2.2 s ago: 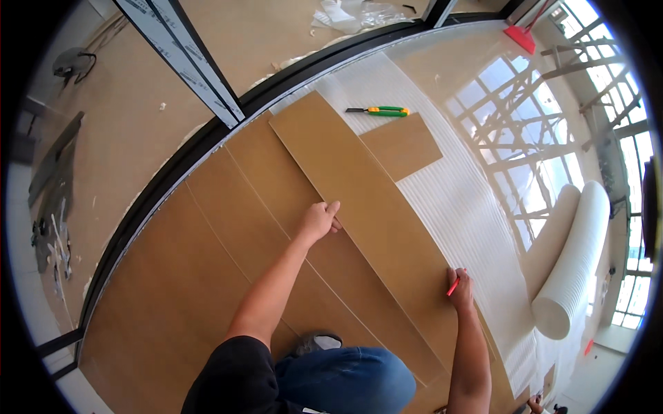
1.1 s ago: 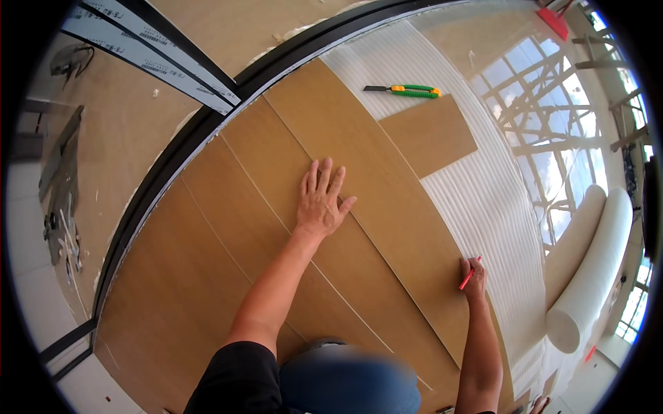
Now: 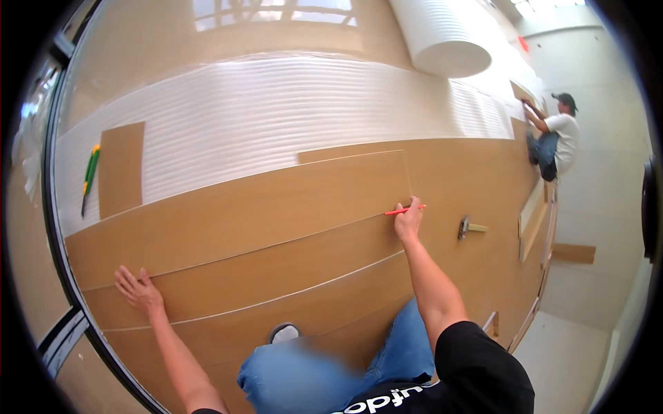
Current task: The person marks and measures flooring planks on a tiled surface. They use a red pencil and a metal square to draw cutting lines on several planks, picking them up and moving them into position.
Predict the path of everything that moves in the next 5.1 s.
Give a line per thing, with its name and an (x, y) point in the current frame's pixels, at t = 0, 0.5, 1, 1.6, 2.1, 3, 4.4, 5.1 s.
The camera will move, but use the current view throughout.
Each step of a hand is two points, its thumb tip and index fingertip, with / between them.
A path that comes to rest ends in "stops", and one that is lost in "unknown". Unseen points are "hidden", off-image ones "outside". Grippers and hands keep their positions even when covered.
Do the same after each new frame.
red pencil: (404, 210) (403, 204) (331, 158) (332, 162) (331, 163) hidden (381, 361) (437, 286)
metal try square: hidden hidden hidden hidden hidden hidden (396, 355) (434, 260)
wood-look flooring plank: (238, 212) (236, 214) (240, 214) (240, 214) (240, 214) (218, 216) (327, 215) (316, 231)
right hand: (399, 204)/(408, 196) (396, 196)/(405, 187) (308, 160)/(307, 159) (309, 163)/(309, 161) (309, 165)/(309, 164) (408, 165)/(411, 168) (383, 362)/(389, 365) (435, 279)/(439, 264)

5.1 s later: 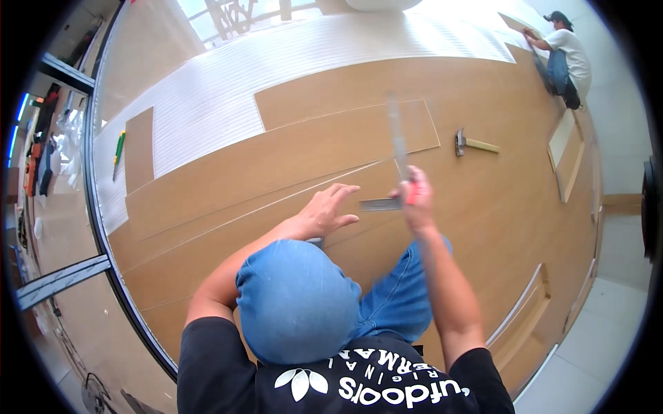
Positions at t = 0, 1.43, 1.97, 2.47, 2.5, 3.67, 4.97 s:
red pencil: (413, 193) (366, 177) (366, 172) (360, 137) (357, 134) (366, 166) (432, 203)
metal try square: (398, 160) (333, 147) (331, 144) (334, 142) (334, 142) (336, 141) (432, 186)
wood-look flooring plank: (275, 166) (275, 166) (275, 166) (275, 166) (275, 166) (275, 166) (298, 169)
left hand: (353, 215)/(355, 192) (321, 192)/(320, 164) (330, 190)/(336, 159) (334, 187)/(338, 155) (334, 187)/(338, 155) (333, 187)/(340, 155) (249, 153)/(235, 149)
right hand: (406, 183)/(408, 166) (356, 179)/(356, 159) (355, 175)/(355, 154) (349, 127)/(345, 119) (347, 125)/(344, 118) (356, 160)/(355, 156) (424, 194)/(433, 192)

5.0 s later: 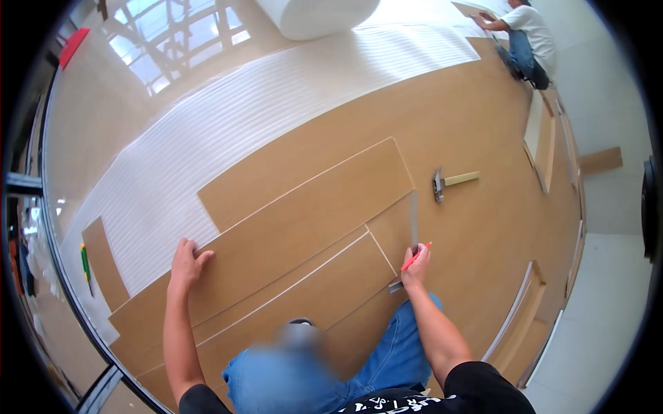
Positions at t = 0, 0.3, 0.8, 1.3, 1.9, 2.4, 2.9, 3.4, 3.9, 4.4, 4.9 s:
red pencil: (416, 257) (414, 258) (413, 255) (408, 254) (399, 252) (393, 253) (392, 256) (393, 256) (399, 261) (320, 221) (326, 235)
metal try square: (413, 238) (410, 245) (410, 237) (406, 238) (393, 234) (386, 238) (384, 238) (388, 233) (394, 242) (304, 205) (269, 203)
wood-look flooring plank: (267, 240) (271, 217) (216, 183) stops
wood-look flooring plank: (271, 291) (271, 291) (271, 291) (246, 266) (229, 289) (239, 272) (245, 261) (261, 219) (285, 193) stops
left hand: (212, 256)/(196, 255) (214, 203)/(199, 210) (202, 254)/(189, 252) (199, 295)/(182, 281) (234, 272)/(209, 255) (220, 259)/(207, 261) (212, 248)/(202, 252) (252, 180)/(239, 190) (275, 153)/(270, 146) (300, 271)/(286, 253) (279, 256)/(272, 245)
right hand: (407, 249)/(416, 244) (408, 250)/(416, 245) (406, 248)/(415, 241) (401, 249)/(409, 242) (389, 247)/(395, 238) (386, 248)/(390, 242) (385, 250)/(392, 242) (386, 248)/(394, 242) (391, 253)/(399, 246) (309, 219)/(311, 202) (313, 232)/(319, 213)

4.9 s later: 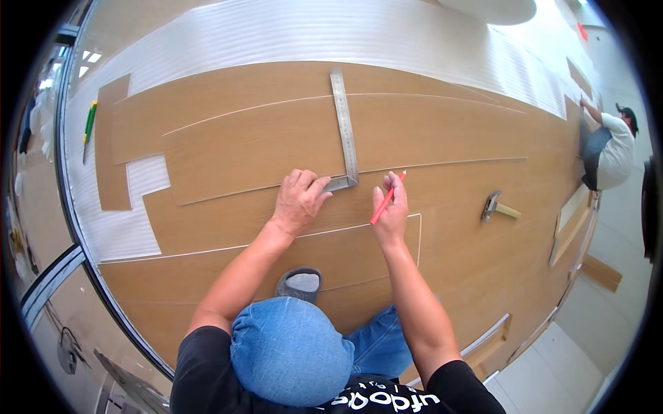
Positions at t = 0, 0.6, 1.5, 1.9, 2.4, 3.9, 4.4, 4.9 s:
red pencil: (387, 199) (400, 202) (371, 122) (367, 119) (383, 206) (440, 302) (444, 308) (441, 309)
metal try square: (346, 137) (349, 133) (344, 127) (345, 128) (347, 129) (441, 288) (440, 295) (440, 295)
wood-look flooring plank: (290, 261) (290, 261) (290, 261) (290, 261) (290, 261) (261, 241) (333, 185) (376, 154)
left hand: (328, 196)/(328, 182) (335, 194)/(336, 165) (339, 195)/(348, 149) unknown
right hand: (376, 189)/(390, 173) (390, 189)/(396, 172) (366, 121)/(368, 111) (362, 120)/(365, 108) (380, 204)/(379, 195) (428, 300)/(441, 289) (429, 308)/(444, 299) (427, 308)/(440, 300)

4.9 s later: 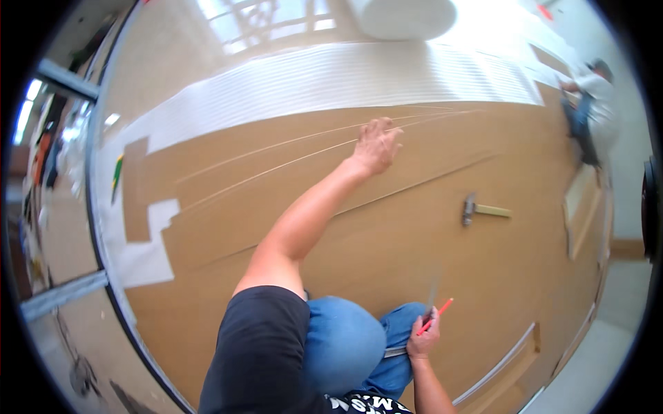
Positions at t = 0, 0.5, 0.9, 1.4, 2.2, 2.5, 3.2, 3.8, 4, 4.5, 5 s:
red pencil: (435, 316) (437, 311) (431, 310) (352, 242) (283, 200) (284, 200) (287, 197) (287, 196) (288, 195) stops
metal try square: (431, 302) (440, 291) (428, 292) (339, 232) (252, 180) (252, 180) (252, 180) (249, 181) (249, 181) (247, 176) (252, 175)
wood-look flooring plank: (347, 181) (334, 167) (358, 151) stops
left hand: (398, 145)/(399, 130) (191, 238)/(181, 238) (213, 215)/(209, 209) (260, 215)/(255, 202) (274, 219)/(274, 211) (281, 244)/(285, 241) (280, 245)/(284, 242) (280, 247)/(283, 243) (278, 247)/(282, 242) (268, 217)/(265, 197) unknown
right hand: (419, 317)/(433, 307) (423, 312)/(438, 300) (416, 310)/(429, 298) (332, 251)/(344, 230) (282, 222)/(272, 207) (287, 216)/(278, 210) (287, 216)/(278, 207) (285, 214)/(276, 205) (287, 214)/(277, 204) stops

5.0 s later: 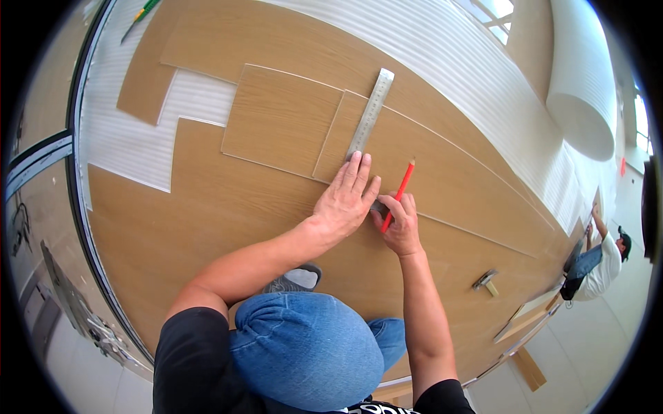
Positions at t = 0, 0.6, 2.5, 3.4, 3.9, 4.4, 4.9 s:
red pencil: (398, 196) (399, 195) (408, 193) (399, 106) (365, 171) (357, 174) (370, 147)
right hand: (377, 212)/(381, 197) (379, 213)/(382, 197) (389, 210)/(392, 193) (388, 107)/(391, 106) (357, 174)/(360, 169) (349, 178)/(355, 179) (360, 151)/(365, 151)

